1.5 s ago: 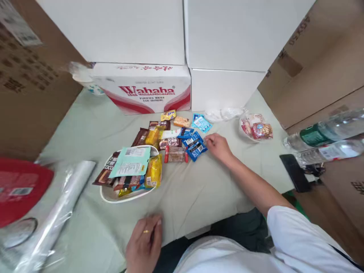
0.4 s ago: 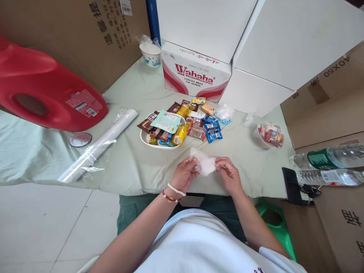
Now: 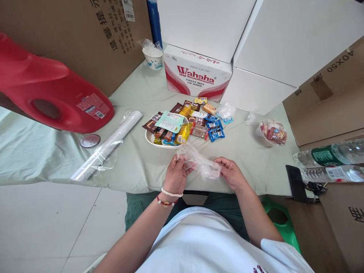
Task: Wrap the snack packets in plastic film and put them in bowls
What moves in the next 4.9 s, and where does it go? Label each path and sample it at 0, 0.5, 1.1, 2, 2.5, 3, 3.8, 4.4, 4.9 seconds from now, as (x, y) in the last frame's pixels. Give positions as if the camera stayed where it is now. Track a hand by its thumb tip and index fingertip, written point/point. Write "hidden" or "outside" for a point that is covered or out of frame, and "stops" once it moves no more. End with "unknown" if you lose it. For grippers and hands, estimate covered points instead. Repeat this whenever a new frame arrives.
clear plastic film sheet: (200, 162) (197, 158) (219, 173) (212, 169) (208, 169) (207, 170) (209, 166) (214, 172) (214, 172)
left hand: (186, 155)/(183, 159) (191, 157)/(186, 160) (217, 164)/(211, 166) (205, 160)/(200, 164) (193, 154)/(198, 167) unknown
right hand: (214, 163)/(212, 165) (211, 162)/(213, 160) (224, 164)/(221, 166) (220, 166)/(223, 156) (217, 169)/(219, 160) (223, 167)/(222, 163) (228, 164)/(225, 163) (234, 167)/(231, 168) (220, 142)/(214, 130)

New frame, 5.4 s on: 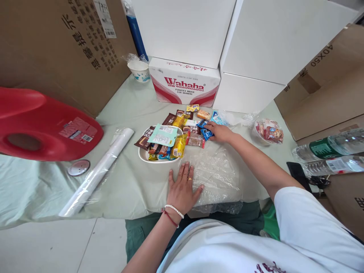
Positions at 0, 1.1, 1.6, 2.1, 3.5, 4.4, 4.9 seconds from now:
clear plastic film sheet: (216, 178) (212, 188) (209, 187) (206, 182) (210, 169) (206, 169) (205, 171)
blue snack packets: (207, 132) (205, 176) (203, 174) (208, 174) (209, 172) (203, 172) (203, 173)
left hand: (200, 184)/(194, 167) (192, 196)/(183, 170) (181, 192)/(179, 176) (183, 215)/(193, 204) (202, 181)/(209, 169) (191, 170)/(191, 153) (190, 171)/(185, 166)
right hand: (210, 138)/(204, 126) (211, 180)/(208, 170) (208, 180)/(205, 167) (233, 207)/(223, 200) (207, 158)/(205, 147) (211, 180)/(200, 178) (212, 183)/(202, 177)

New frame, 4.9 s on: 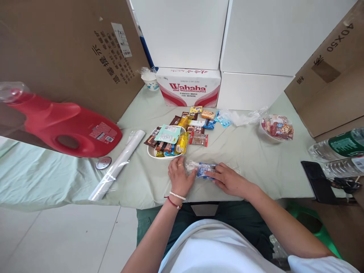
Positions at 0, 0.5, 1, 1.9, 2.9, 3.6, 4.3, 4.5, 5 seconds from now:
clear plastic film sheet: (208, 169) (213, 169) (217, 171) (219, 156) (264, 125) (271, 123) stops
clear plastic film sheet: (241, 118) (241, 118) (241, 118) (241, 118) (241, 118) (234, 117) (228, 174) (214, 168) (223, 169)
blue snack packets: (206, 171) (208, 169) (210, 170) (218, 156) (264, 125) (271, 123) stops
left hand: (194, 168)/(188, 164) (216, 177)/(218, 173) (214, 182)/(217, 173) (188, 180)/(192, 178) (188, 180)/(193, 177) (186, 182)/(191, 177) (212, 180)/(213, 182) (210, 178)/(210, 186) (186, 169)/(187, 176)
right hand: (214, 180)/(204, 175) (218, 179)/(212, 181) (225, 169)/(224, 171) (221, 158)/(217, 152) (272, 117)/(270, 116) (240, 117)/(239, 117) (249, 165)/(243, 160) (225, 175)/(225, 160) (226, 167)/(225, 169)

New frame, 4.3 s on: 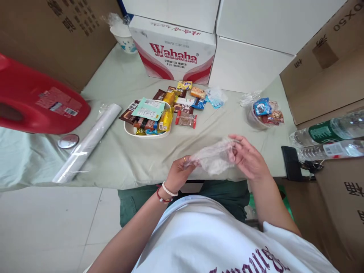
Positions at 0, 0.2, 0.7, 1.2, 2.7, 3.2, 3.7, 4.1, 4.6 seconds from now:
clear plastic film sheet: (214, 156) (200, 151) (210, 152) (208, 153) (198, 158) (201, 153) (201, 152) (198, 151) (198, 150)
brown snack packets: (184, 109) (184, 109) (184, 109) (184, 109) (184, 109) (184, 109) (184, 109) (181, 107) (186, 78)
left hand: (198, 162)/(199, 164) (195, 160)/(196, 168) (170, 151)/(172, 158) (212, 168)/(209, 156) (175, 158)/(173, 150) (179, 157)/(176, 149) (180, 157)/(183, 144) stops
right hand: (236, 148)/(230, 144) (211, 157)/(212, 143) (213, 150)/(212, 152) (202, 160)/(201, 161) (215, 148)/(214, 151) (223, 144)/(221, 148) (224, 125)/(223, 126) (185, 108)/(186, 104) (190, 83)/(189, 82)

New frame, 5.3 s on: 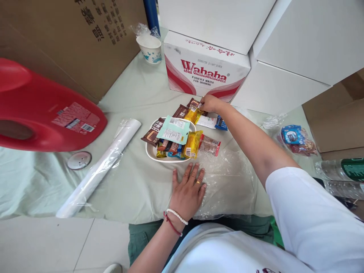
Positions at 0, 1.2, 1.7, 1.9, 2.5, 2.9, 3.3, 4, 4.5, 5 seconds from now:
clear plastic film sheet: (225, 182) (226, 193) (225, 192) (224, 195) (223, 187) (222, 176) (220, 176) (232, 184) (231, 182) (227, 178)
brown snack packets: (197, 105) (216, 177) (228, 169) (216, 176) (220, 180) (220, 180) (220, 180) (221, 181) (217, 179) (211, 179)
left hand: (206, 185)/(205, 170) (204, 184)/(202, 167) (203, 189)/(200, 169) (203, 189)/(200, 169) (190, 220)/(202, 198) (196, 171)/(192, 169) (190, 201)/(184, 194) (227, 206)/(246, 202) (215, 182)/(214, 175) (206, 174)/(201, 173)
right hand: (201, 111)/(201, 108) (218, 187)/(216, 173) (230, 179)/(226, 164) (221, 185)/(216, 171) (238, 225)/(229, 217) (248, 178)/(243, 174) (220, 161)/(222, 144) (216, 166)/(216, 165) (233, 154)/(229, 145) (225, 193)/(214, 188)

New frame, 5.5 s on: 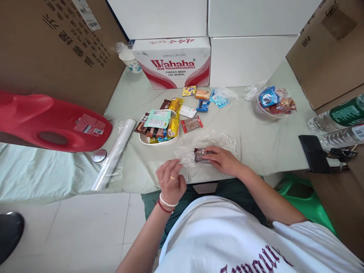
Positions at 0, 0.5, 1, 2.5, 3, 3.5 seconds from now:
clear plastic film sheet: (206, 151) (206, 152) (203, 152) (203, 158) (213, 161) (195, 153)
brown snack packets: (203, 155) (202, 155) (206, 157) (202, 160) (207, 159) (195, 153)
left hand: (180, 172)/(182, 165) (183, 150)/(184, 151) (199, 168)/(204, 159) (196, 155)/(196, 154) (205, 170)/(211, 159) (204, 171)/(210, 163)
right hand: (210, 160)/(201, 159) (207, 150)/(204, 150) (206, 149)/(203, 152) (203, 167)/(200, 169) (227, 166)/(227, 160) (198, 149)/(197, 150)

